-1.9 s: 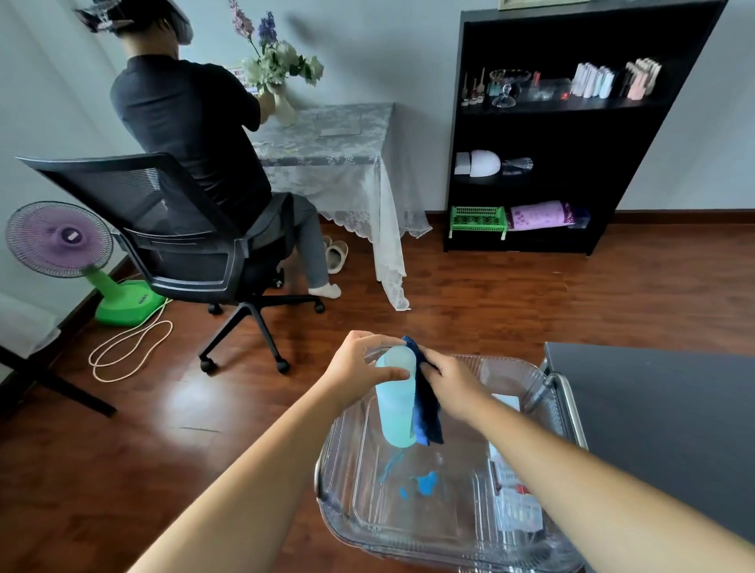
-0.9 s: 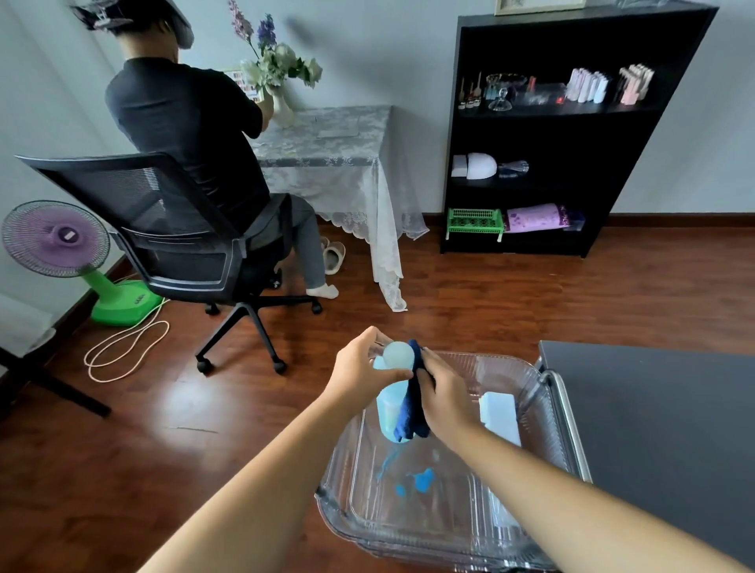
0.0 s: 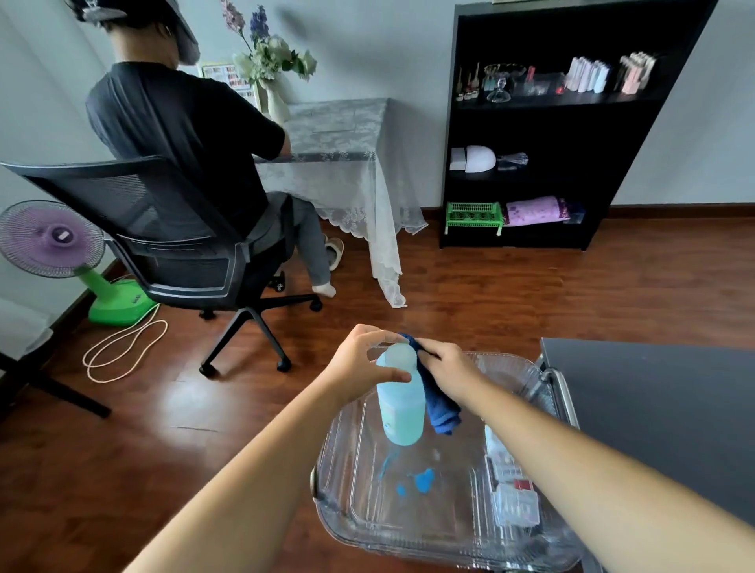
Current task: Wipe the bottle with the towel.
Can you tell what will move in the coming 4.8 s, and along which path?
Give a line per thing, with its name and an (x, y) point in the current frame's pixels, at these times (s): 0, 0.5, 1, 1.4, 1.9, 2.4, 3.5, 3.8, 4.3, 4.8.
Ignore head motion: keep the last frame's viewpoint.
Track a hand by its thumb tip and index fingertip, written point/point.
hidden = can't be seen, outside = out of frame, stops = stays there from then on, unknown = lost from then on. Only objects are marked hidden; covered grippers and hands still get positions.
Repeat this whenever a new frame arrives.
light blue plastic bottle: (401, 395) (394, 394) (392, 397) (402, 399) (398, 394) (395, 384) (418, 336) (415, 331) (389, 304) (438, 303)
dark blue towel: (436, 393) (417, 394) (415, 400) (436, 397) (424, 406) (419, 411) (425, 301) (422, 280) (416, 357) (437, 245)
left hand: (410, 378)/(406, 340) (409, 375)/(396, 348) (415, 370)/(387, 354) (410, 375)/(403, 344) (422, 430)/(370, 369) (410, 417)/(385, 371) (405, 284)/(377, 240) (408, 264)/(395, 220) (380, 245)/(385, 215) (423, 240)/(415, 209)
right hand: (417, 349)/(399, 339) (420, 362)/(403, 342) (423, 367)/(408, 346) (420, 351)/(404, 340) (436, 389)/(427, 366) (426, 388)/(424, 364) (413, 282)/(431, 221) (405, 269)/(422, 200) (387, 341)/(405, 260) (416, 222)/(430, 147)

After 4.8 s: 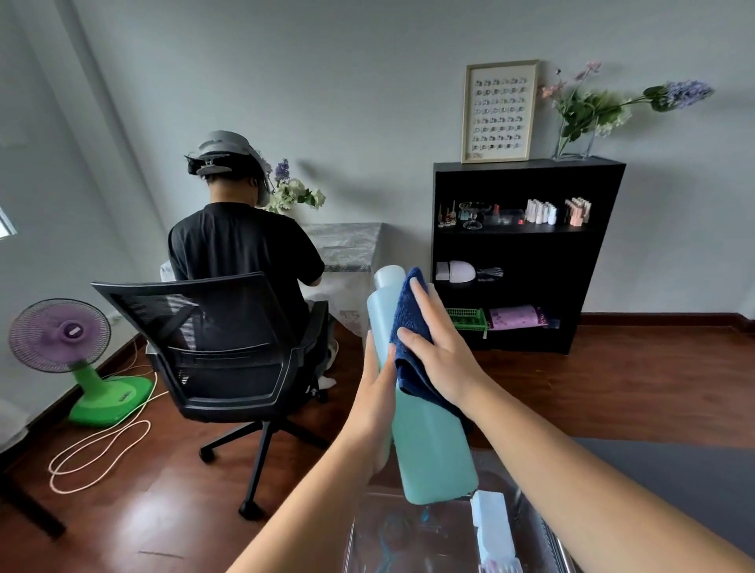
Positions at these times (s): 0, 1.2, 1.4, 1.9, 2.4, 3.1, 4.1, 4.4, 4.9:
light blue plastic bottle: (416, 390) (408, 361) (398, 344) (423, 359) (414, 350) (422, 362) (428, 368) (397, 335) (425, 342)
dark blue towel: (415, 345) (433, 343) (428, 401) (441, 312) (425, 319) (423, 326) (444, 297) (419, 381) (439, 308)
left hand: (404, 340)/(399, 318) (420, 356)/(386, 303) (394, 325)/(385, 288) (431, 365)/(402, 301) (419, 331)/(416, 303) (413, 329)/(417, 299) (440, 382)/(424, 312) (393, 313)/(402, 306) (440, 341)/(415, 292)
right hand: (400, 328)/(408, 278) (416, 319)/(422, 279) (412, 364)/(423, 310) (428, 289)/(437, 249) (407, 308)/(407, 257) (406, 314)/(397, 267) (431, 280)/(438, 229) (400, 378)/(411, 302) (425, 287)/(436, 235)

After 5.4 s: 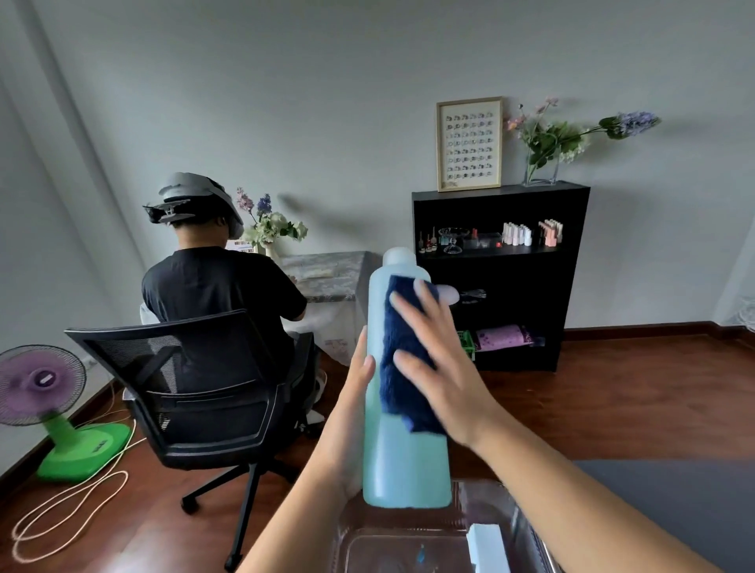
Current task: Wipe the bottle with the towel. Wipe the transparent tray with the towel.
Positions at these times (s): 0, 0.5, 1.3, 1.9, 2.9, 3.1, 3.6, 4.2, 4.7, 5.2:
light blue plastic bottle: (403, 380) (396, 372) (376, 382) (375, 427) (364, 504) (363, 505) (357, 507) stops
dark blue towel: (409, 354) (409, 406) (401, 443) (414, 501) outside outside outside outside outside outside
left hand: (392, 348)/(390, 317) (380, 350)/(364, 314) (378, 371)/(378, 346) (392, 426)/(374, 408) (386, 536)/(348, 493) (387, 537)/(349, 491) (371, 547)/(345, 499) (345, 561)/(318, 498) stops
right hand: (395, 351)/(392, 292) (401, 379)/(423, 317) (391, 419)/(406, 355) (403, 446)/(396, 417) outside outside outside outside outside outside

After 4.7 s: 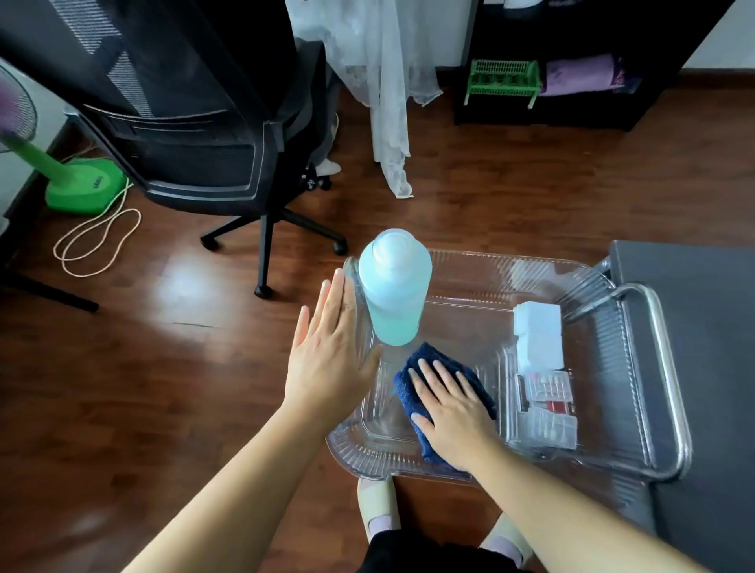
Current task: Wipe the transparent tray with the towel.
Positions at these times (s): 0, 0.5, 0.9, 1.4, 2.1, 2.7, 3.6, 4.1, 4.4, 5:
light blue plastic bottle: (395, 287) (395, 287) (395, 287) (419, 286) (483, 292) stops
dark blue towel: (439, 397) (441, 395) (454, 360) (453, 397) (448, 400) (428, 387) (397, 363) (415, 407) (394, 340) (429, 385)
left hand: (381, 336)/(343, 268) (386, 336)/(343, 266) (400, 346)/(348, 267) (450, 296)/(411, 232) (508, 324)/(481, 220) (379, 326)/(345, 262) (338, 322)/(341, 269) (339, 323)/(343, 267) (338, 318)/(345, 265) (341, 316)/(346, 262)
right hand: (412, 412)/(414, 371) (411, 410)/(421, 364) (423, 357)/(432, 318) (437, 413)/(425, 368) (442, 421)/(426, 378) (397, 398)/(400, 352) (373, 371)/(371, 331) (399, 424)/(386, 379) (366, 341)/(377, 301) (413, 393)/(391, 360)

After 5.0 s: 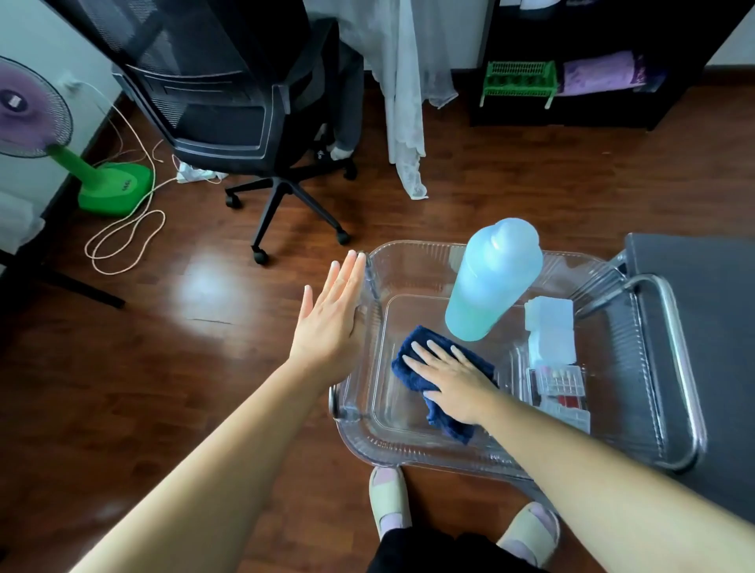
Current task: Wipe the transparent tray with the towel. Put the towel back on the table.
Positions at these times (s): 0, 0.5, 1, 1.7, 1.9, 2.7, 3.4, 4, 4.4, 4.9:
light blue plastic bottle: (492, 279) (492, 279) (492, 279) (492, 279) (492, 279) (492, 279) (492, 279) (492, 279) (493, 277) (428, 270)
dark blue towel: (440, 378) (453, 402) (467, 411) (491, 385) (579, 361) outside outside stops
left hand: (354, 304)/(359, 252) (363, 296)/(361, 246) (440, 381)/(445, 330) (454, 367)/(454, 370) (542, 333)/(541, 336) outside outside (502, 302)/(471, 263) (514, 287)/(470, 244) (416, 264)/(415, 206)
right hand: (424, 385)/(403, 352) (442, 428)/(415, 386) (483, 390)/(486, 366) (517, 387)/(527, 377) (622, 352)/(635, 353) outside outside (555, 275)/(547, 220) (521, 284)/(493, 228) (437, 281)/(449, 225)

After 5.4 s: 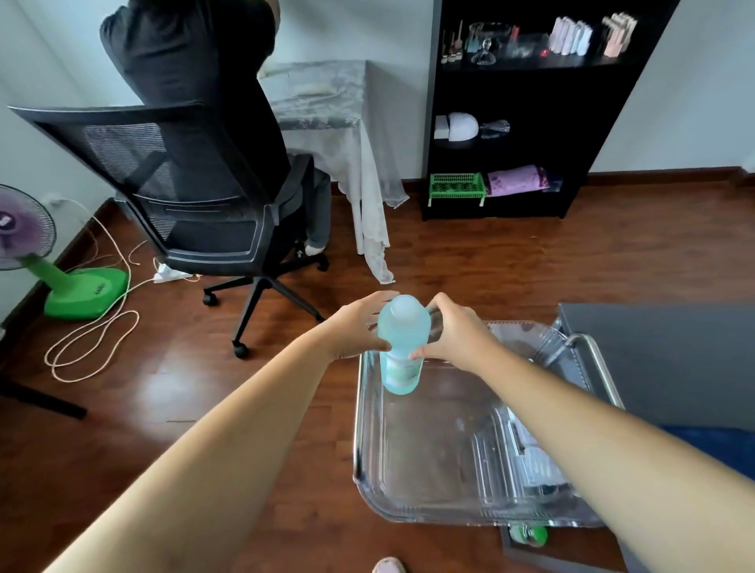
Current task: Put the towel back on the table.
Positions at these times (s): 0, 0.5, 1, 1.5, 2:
left hand: (390, 350)/(397, 298) (400, 351)/(390, 301) (407, 348)/(387, 283) (459, 423)/(451, 385) (453, 451)/(424, 400)
right hand: (404, 359)/(426, 320) (407, 360)/(408, 315) (425, 357)/(425, 310) (478, 408)/(476, 382) (449, 438)/(463, 397)

